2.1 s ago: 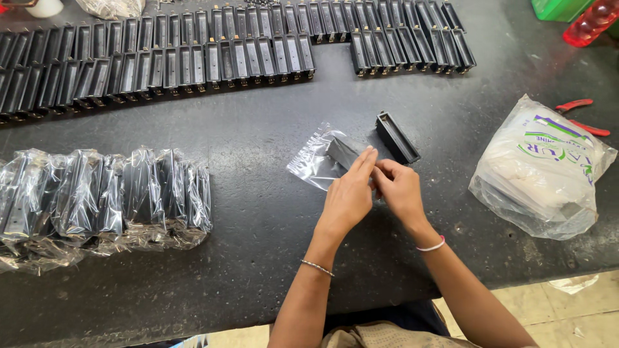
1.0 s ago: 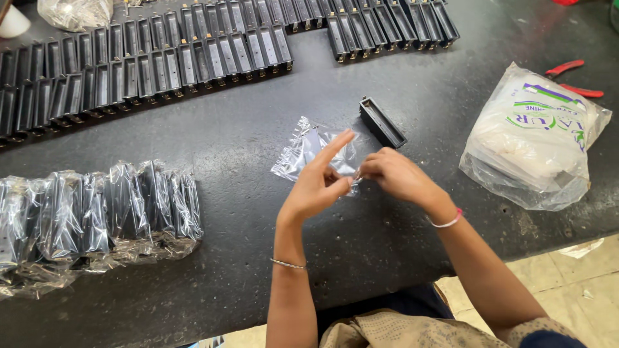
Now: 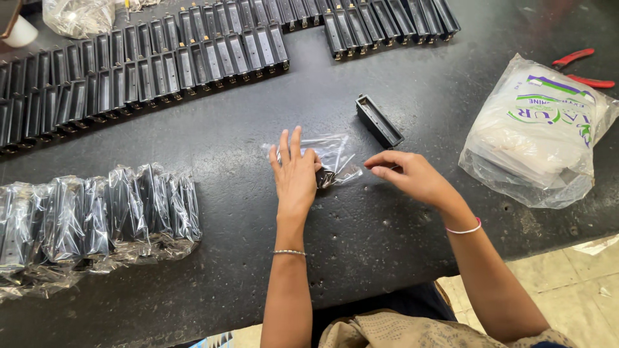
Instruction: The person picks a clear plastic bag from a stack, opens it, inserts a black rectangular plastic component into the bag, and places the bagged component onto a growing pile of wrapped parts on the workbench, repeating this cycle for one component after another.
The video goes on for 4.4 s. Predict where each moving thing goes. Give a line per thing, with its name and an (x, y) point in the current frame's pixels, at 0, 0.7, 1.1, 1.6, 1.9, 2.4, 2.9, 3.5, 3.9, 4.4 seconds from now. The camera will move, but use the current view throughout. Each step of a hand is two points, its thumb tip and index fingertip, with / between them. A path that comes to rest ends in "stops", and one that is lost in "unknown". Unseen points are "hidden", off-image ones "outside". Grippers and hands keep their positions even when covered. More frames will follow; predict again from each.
black rectangular plastic component: (317, 172) (330, 191) (328, 189) (330, 182) (325, 172) (334, 168) (329, 175) (331, 180) (326, 184) (318, 177)
clear plastic bag: (324, 159) (328, 191) (333, 193) (331, 184) (322, 169) (321, 161) (328, 177) (331, 180) (327, 182) (319, 174)
left hand: (319, 163)/(315, 162) (291, 153)/(266, 156) (324, 162)/(312, 164) (312, 153)/(308, 155) (304, 146)/(298, 151) (274, 138)/(262, 138) (321, 155)/(313, 153) (324, 155)/(321, 145) (331, 155)/(327, 137) (323, 153)/(321, 143)
right hand: (375, 172)/(368, 164) (351, 136)/(353, 135) (348, 147)/(349, 150) (343, 154)/(343, 157) (332, 162)/(327, 147) (346, 145)/(338, 140) (339, 155)/(331, 150) (339, 157)/(332, 153) (337, 162)/(325, 155) (335, 157)/(335, 139)

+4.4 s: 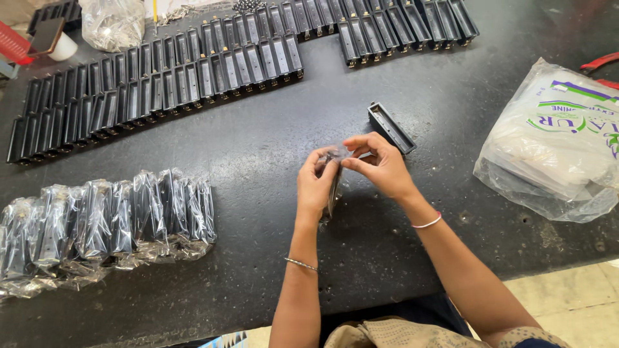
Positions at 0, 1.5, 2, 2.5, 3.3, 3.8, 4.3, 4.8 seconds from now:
black rectangular plastic component: (330, 184) (341, 175) (344, 175) (345, 172) (352, 173) stops
clear plastic bag: (331, 181) (348, 169) (350, 170) (348, 168) (355, 168) stops
left hand: (336, 159)/(334, 149) (344, 169)/(350, 153) (342, 167)/(346, 155) (345, 167)/(349, 156) (349, 169)/(355, 153) (343, 167)/(349, 154) (346, 167)/(344, 152) (348, 168)/(351, 155)
right hand: (347, 164)/(347, 147) (358, 152)/(353, 148) (357, 153)/(349, 154) (354, 169)/(349, 158) (357, 154)/(358, 152) (360, 155)/(351, 155) (355, 162)/(349, 160) (356, 156)/(354, 155)

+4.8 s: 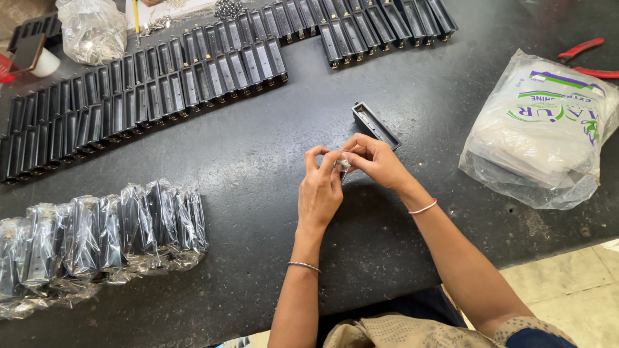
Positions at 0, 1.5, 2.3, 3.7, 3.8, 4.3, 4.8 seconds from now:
black rectangular plastic component: (340, 171) (338, 172) (330, 162) (106, 218) (107, 215) hidden hidden
clear plastic bag: (342, 166) (341, 168) (331, 160) (106, 218) (107, 215) hidden hidden
left hand: (337, 168)/(339, 156) (338, 167)/(339, 158) (328, 162)/(317, 150) (120, 189)/(98, 185) (120, 188)/(101, 185) (280, 168)/(259, 150) (346, 177)/(337, 162)
right hand: (345, 156)/(343, 155) (350, 159)/(341, 156) (351, 158)/(332, 149) (355, 137)/(346, 131) (360, 137)/(351, 131) (449, 203)/(440, 193) (517, 136)/(525, 120)

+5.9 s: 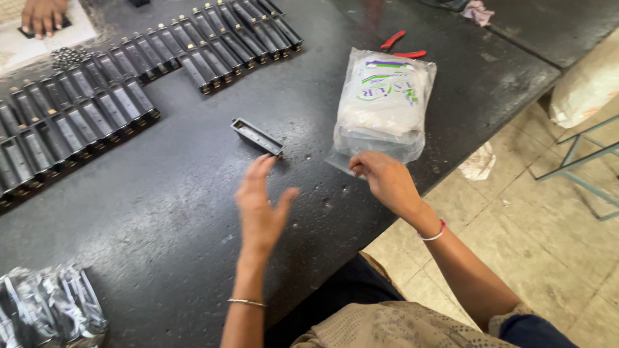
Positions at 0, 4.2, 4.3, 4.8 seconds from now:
clear plastic bag: (353, 159) (215, 165) (215, 165) (196, 176)
right hand: (360, 169)/(355, 164) (206, 185)/(198, 153) (211, 187)/(203, 155) (212, 207)/(195, 197)

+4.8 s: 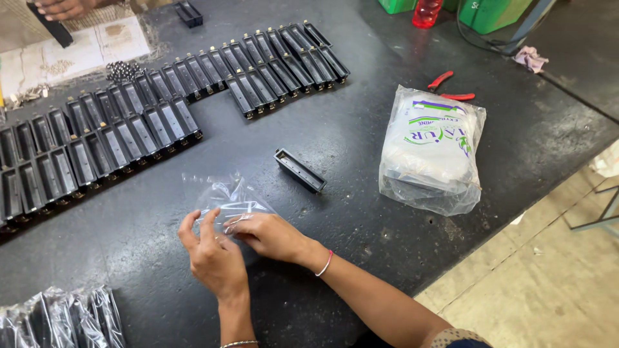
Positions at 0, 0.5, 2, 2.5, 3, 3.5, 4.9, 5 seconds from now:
black rectangular plastic component: (300, 171) (300, 171) (248, 202) (245, 207) (253, 196) (258, 194) (250, 188) (248, 194)
clear plastic bag: (230, 203) (223, 208) (225, 198) (228, 192) (241, 182) (251, 186) stops
left hand: (216, 237)/(214, 211) (231, 230)/(237, 205) (241, 230)/(230, 197) (236, 227)/(228, 195) (239, 223)/(234, 193) (260, 225)/(253, 195) (264, 226)/(247, 210) (219, 216)/(199, 205)
right hand: (242, 236)/(227, 224) (261, 239)/(252, 237) (262, 206)/(255, 203) (253, 214)/(255, 211) (249, 216)/(246, 212) (258, 215)/(254, 208) (266, 197)/(264, 196) (267, 203)/(262, 199)

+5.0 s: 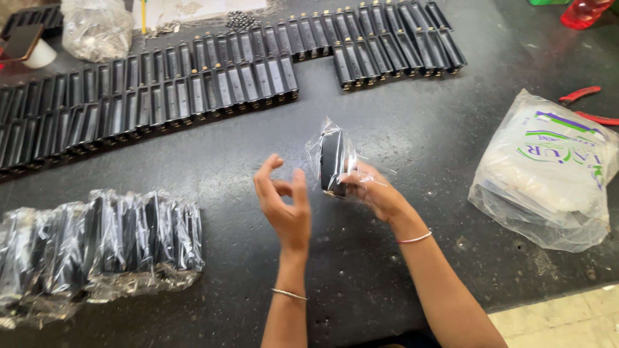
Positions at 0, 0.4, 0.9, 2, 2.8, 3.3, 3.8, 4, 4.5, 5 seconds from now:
black rectangular plastic component: (333, 162) (312, 193) (290, 180) (321, 193) (309, 186) (322, 194) (336, 204) (334, 197) (329, 182) (335, 187)
clear plastic bag: (337, 159) (323, 192) (293, 165) (321, 188) (306, 181) (324, 191) (343, 194) (337, 195) (333, 177) (327, 186)
left hand: (306, 175)/(290, 160) (315, 175)/(315, 171) (275, 171)/(268, 166) (307, 176)/(304, 170) (284, 169)/(293, 170) (314, 178)/(318, 169) (339, 190)/(343, 185) (346, 193)/(353, 189) (307, 172)/(282, 162) (292, 175)/(291, 179)
right hand: (346, 177)/(340, 172) (332, 200)/(329, 196) (366, 149)/(361, 145) (341, 178)/(333, 171) (368, 154)/(363, 147) (340, 178)/(335, 173) (345, 202)/(336, 196) (346, 203)/(338, 193) (337, 184)/(338, 176) (344, 189)/(342, 182)

